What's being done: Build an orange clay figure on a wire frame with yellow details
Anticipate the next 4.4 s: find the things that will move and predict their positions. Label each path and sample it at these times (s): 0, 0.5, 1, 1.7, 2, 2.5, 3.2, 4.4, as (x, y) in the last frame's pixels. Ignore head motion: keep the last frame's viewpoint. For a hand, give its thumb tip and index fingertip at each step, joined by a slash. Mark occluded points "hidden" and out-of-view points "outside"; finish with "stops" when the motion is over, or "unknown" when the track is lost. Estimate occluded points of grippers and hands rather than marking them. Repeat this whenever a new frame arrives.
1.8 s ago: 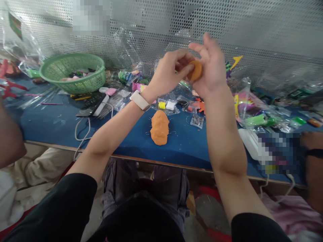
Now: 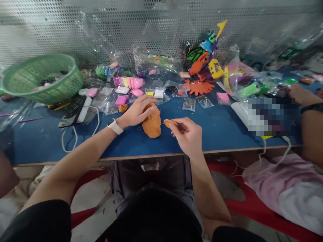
large orange clay body on wire frame: (152, 122) (152, 122) (152, 121) (151, 117) (150, 116) (147, 116) stops
flat orange clay disc: (170, 124) (169, 126) (168, 127) (171, 125) (172, 127) (163, 125) (155, 126) (153, 130)
left hand: (156, 107)/(159, 103) (157, 101)/(154, 100) (154, 101)/(150, 103) (148, 93)/(147, 99) (139, 84)/(146, 97) (134, 81)/(148, 97) (132, 82)/(148, 96) (133, 80)/(141, 97)
right hand: (170, 122)/(170, 122) (169, 126)/(167, 125) (168, 126)/(168, 126) (170, 125)/(170, 124) (172, 128)/(171, 126) (161, 128)/(164, 126) (154, 131)/(157, 130) (158, 127)/(159, 124)

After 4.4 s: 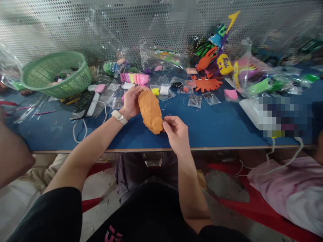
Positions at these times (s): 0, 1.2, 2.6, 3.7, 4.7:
large orange clay body on wire frame: (150, 111) (157, 111) (159, 109) (161, 110) (155, 89)
flat orange clay disc: (157, 124) (170, 116) (175, 116) hidden hidden
left hand: (139, 76)/(147, 92) (150, 89)/(148, 90) (155, 91)/(150, 91) (155, 97)/(153, 94) (157, 95)/(156, 86)
right hand: (162, 121)/(163, 119) (171, 119)/(173, 117) (167, 114)/(172, 112) (179, 111)/(177, 113) (163, 80)/(159, 87)

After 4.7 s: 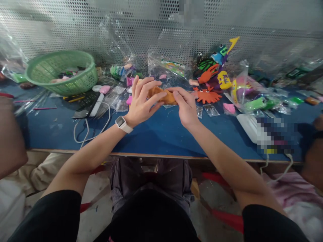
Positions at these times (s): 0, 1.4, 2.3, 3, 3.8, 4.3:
large orange clay body on wire frame: (163, 97) (159, 117) (160, 118) (161, 119) stops
left hand: (163, 103)/(163, 94) (166, 102)/(157, 110) (168, 103)/(159, 111) (170, 107)/(161, 112) (171, 109)/(161, 114) (173, 110)/(164, 114)
right hand: (173, 90)/(166, 95) (168, 99)/(167, 96) (163, 103)/(165, 99) (162, 112)/(162, 103) (164, 117)/(160, 104) (161, 114)/(162, 105)

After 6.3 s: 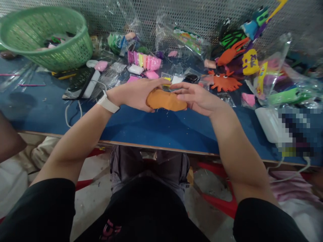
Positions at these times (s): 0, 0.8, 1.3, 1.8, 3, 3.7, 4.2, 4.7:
large orange clay body on wire frame: (166, 101) (163, 102) (164, 105) (164, 105) (164, 105) (164, 105) (172, 107) (171, 106)
small orange clay lump: hidden (135, 90) (143, 84) (167, 89) hidden (137, 97) (137, 97) hidden
left hand: (152, 112)/(170, 84) (133, 71)/(132, 70) (150, 86)/(145, 81) (175, 97)/(172, 88) (146, 82)/(142, 88) (176, 115)/(175, 96) (166, 115)/(173, 94) (161, 114)/(171, 92)
right hand: (174, 95)/(170, 88) (168, 112)/(167, 96) (165, 97)/(165, 84) (167, 92)/(166, 82) (175, 87)/(170, 84) (170, 88)/(168, 86) (172, 90)/(170, 87) (187, 79)/(185, 89)

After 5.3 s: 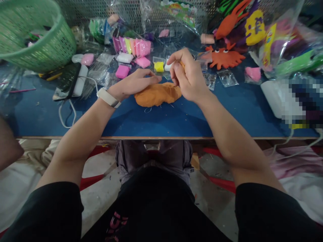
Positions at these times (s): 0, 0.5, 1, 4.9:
small flattened orange clay piece: (182, 65) (173, 70) (165, 74) outside
left hand: (166, 79)/(158, 85) (135, 90)/(130, 89) (165, 75)/(163, 74) outside/(166, 24)
right hand: (173, 58)/(172, 65) (168, 65)/(165, 68) (160, 76)/(161, 64) outside/(142, 5)

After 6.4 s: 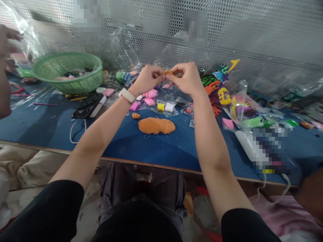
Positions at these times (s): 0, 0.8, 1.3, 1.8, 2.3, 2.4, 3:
small flattened orange clay piece: (168, 73) (167, 69) (166, 71) (164, 72) (164, 70) (165, 70) (171, 108)
left hand: (170, 76)/(162, 81) (173, 72)/(164, 81) (171, 67)/(164, 79) (169, 60)/(162, 75) (173, 70)/(163, 81) (173, 71)/(162, 82) (162, 115)/(161, 105)
right hand: (160, 75)/(167, 78) (158, 67)/(162, 71) (160, 62)/(161, 69) (159, 60)/(162, 67) (160, 61)/(164, 69) (161, 59)/(165, 69) (168, 106)/(174, 105)

